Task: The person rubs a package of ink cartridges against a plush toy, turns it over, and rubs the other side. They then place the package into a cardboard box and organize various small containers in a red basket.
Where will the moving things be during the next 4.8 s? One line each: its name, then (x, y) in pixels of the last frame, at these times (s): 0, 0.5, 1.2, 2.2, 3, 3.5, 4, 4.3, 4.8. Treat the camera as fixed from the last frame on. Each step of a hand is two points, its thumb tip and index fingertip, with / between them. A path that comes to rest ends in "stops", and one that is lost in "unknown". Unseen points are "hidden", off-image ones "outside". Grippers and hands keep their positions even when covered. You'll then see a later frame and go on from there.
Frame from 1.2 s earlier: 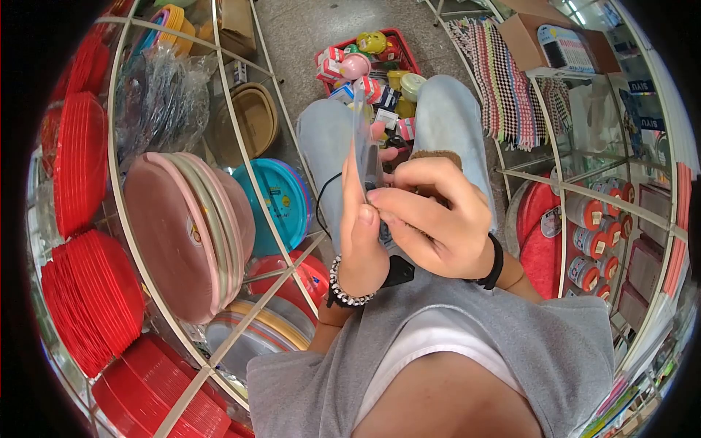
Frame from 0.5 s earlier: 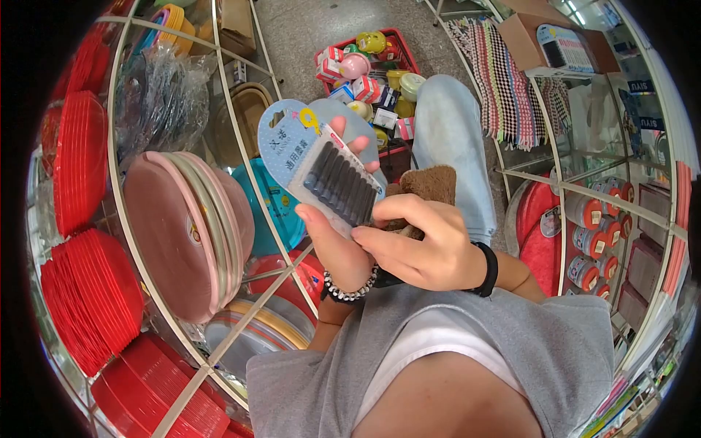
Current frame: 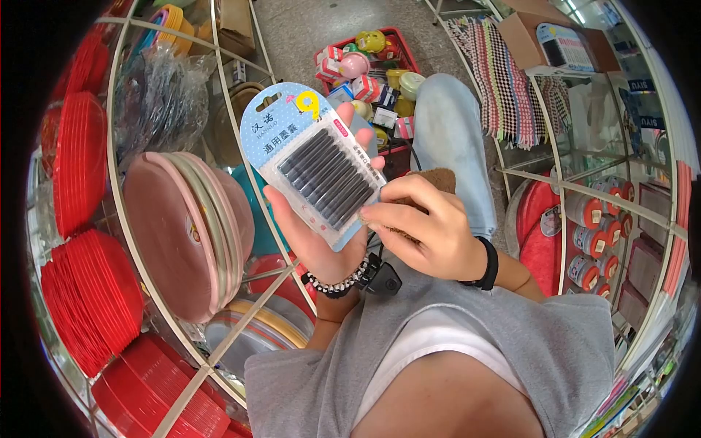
blue blister pack of ink cartridges: (312, 164) (312, 156) (331, 132) (570, 35) (572, 45) hidden hidden hidden hidden
brown plush cloth: (427, 192) (416, 204) (427, 186) (558, 106) (546, 107) (531, 75) (489, 49) (474, 42) (426, 29)
left hand: (249, 195)/(305, 119) (246, 191)/(312, 111) (287, 158)/(306, 121) (385, 149)/(405, 132) (387, 137)/(403, 124) (334, 104)/(347, 100) (390, 65)/(387, 65) (391, 69)/(381, 73) (386, 57)/(374, 62)
right hand: (382, 227)/(374, 214) (396, 203)/(393, 188) (403, 193)/(412, 168) (586, 56)/(589, 57) (570, 61)/(576, 62) (560, 34)/(566, 35) (521, 35)/(527, 31) (509, 24)/(514, 26) (458, 4)/(465, 3)

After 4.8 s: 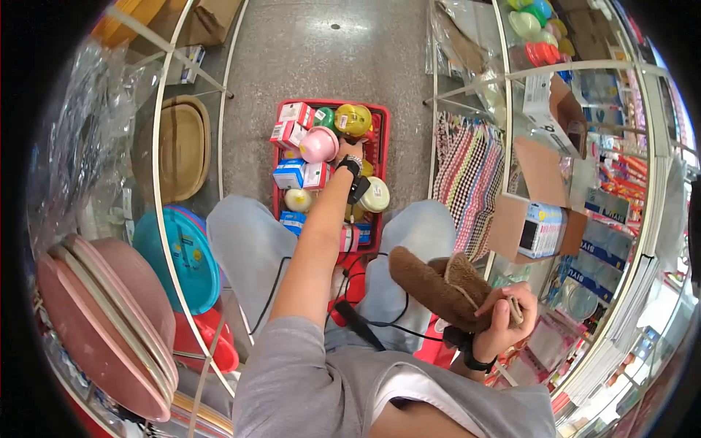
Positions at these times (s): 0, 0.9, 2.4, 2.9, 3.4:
brown plush cloth: (447, 288) (459, 291) (463, 279) (472, 280) (477, 284)
left hand: (359, 142)/(343, 137) (363, 145)/(350, 139) (346, 138)/(343, 141) (339, 136)/(340, 144) (341, 156)/(346, 164)
right hand: (501, 300)/(507, 290) (493, 297)/(500, 288) (492, 287)/(500, 279) (503, 289)/(508, 282) (509, 293)/(516, 285)

